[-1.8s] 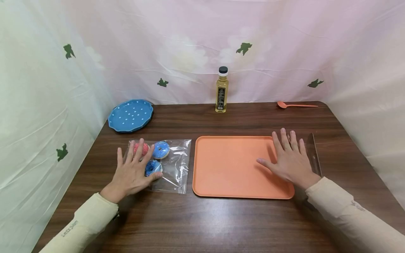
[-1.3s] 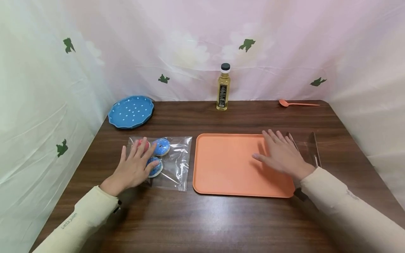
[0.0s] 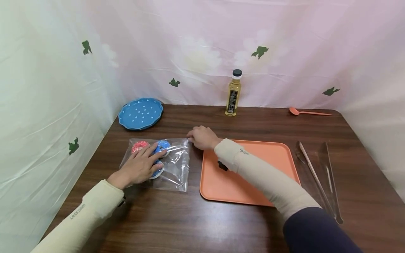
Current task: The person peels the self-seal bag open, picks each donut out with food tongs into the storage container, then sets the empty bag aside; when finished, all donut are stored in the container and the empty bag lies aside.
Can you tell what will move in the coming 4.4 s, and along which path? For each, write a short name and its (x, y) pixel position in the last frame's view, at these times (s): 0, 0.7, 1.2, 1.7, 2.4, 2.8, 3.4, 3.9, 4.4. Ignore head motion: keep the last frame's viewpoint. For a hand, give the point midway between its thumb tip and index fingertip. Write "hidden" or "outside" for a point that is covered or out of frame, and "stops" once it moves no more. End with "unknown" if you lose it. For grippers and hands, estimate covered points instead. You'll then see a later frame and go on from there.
right hand: (189, 139) (189, 139) (194, 140) (193, 142) (189, 149) (194, 149) (185, 158) (193, 157) (184, 166)

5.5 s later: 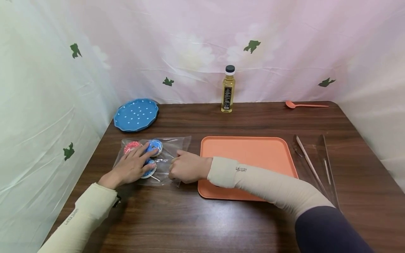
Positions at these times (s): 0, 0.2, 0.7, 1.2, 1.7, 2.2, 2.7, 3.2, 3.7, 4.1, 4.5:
metal food tongs: (319, 169) (319, 169) (319, 169) (319, 169) (319, 169) (319, 169) (324, 173) (309, 149) (259, 145) (227, 152) (199, 157)
right hand: (179, 179) (185, 178) (202, 173) (238, 173) (290, 166) (329, 178) (331, 180) (313, 157) (271, 150) (240, 156) (217, 159)

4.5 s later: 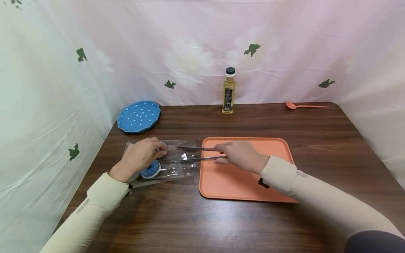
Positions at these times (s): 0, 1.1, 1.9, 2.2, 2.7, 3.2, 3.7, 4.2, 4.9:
metal food tongs: (200, 155) (182, 150) (179, 149) (178, 148) (191, 150) (188, 151) (205, 150) (225, 149) (248, 150)
light blue sprinkled donut: (160, 146) (160, 146) (160, 147) (160, 146) (169, 149) (169, 150) (184, 150) (203, 146) (227, 145)
right hand: (219, 159) (205, 155) (200, 152) (199, 152) (211, 155) (207, 154) (226, 157) (250, 161) (274, 161)

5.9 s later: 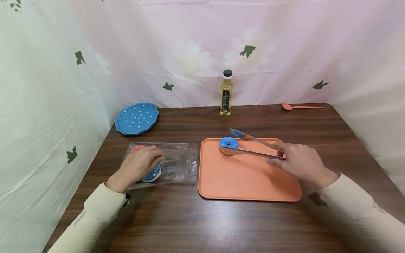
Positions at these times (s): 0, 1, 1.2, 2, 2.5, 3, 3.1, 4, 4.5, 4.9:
metal food tongs: (255, 146) (219, 160) (215, 161) (208, 155) (196, 159) (178, 161) (176, 160) (190, 160) (199, 155) (217, 154)
darker blue donut with white base: (151, 173) (151, 173) (151, 173) (151, 173) (151, 173) (151, 173) (151, 173) (169, 164) (177, 157) (193, 154)
right hand: (276, 159) (238, 167) (233, 167) (228, 159) (220, 164) (196, 162) (194, 162) (210, 165) (218, 161) (236, 160)

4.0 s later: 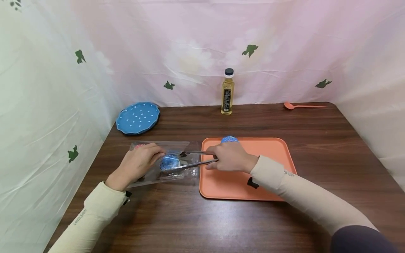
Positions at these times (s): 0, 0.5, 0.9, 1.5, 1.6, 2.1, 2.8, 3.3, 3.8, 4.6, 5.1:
metal food tongs: (191, 160) (200, 155) (218, 154) (245, 151) (248, 151) (266, 149) (283, 152) (286, 152) (288, 147) (249, 147) (220, 158)
darker blue donut with white base: (170, 164) (178, 157) (194, 154) (219, 148) (222, 148) (240, 142) (258, 145) (261, 145) stops
right hand: (211, 165) (219, 161) (237, 160) (266, 163) (269, 163) (289, 166) (302, 168) (307, 169) (307, 162) (268, 160) (240, 165)

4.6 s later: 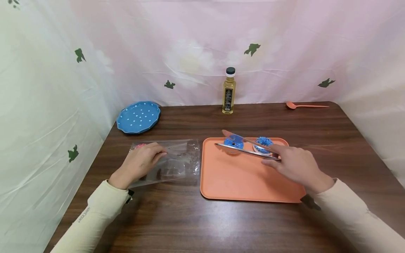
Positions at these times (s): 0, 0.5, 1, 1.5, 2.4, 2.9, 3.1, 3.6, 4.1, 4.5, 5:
metal food tongs: (251, 148) (221, 158) (201, 160) (193, 159) (169, 153) (170, 151) (177, 151) (196, 156) (193, 158) (214, 160) (243, 162)
pink sprinkled donut: (140, 147) (140, 147) hidden hidden hidden hidden hidden (171, 156) (172, 157) (189, 158) (215, 158)
right hand: (270, 160) (241, 165) (219, 165) (211, 164) (184, 157) (185, 157) (193, 155) (215, 162) (212, 166) (232, 167) (263, 172)

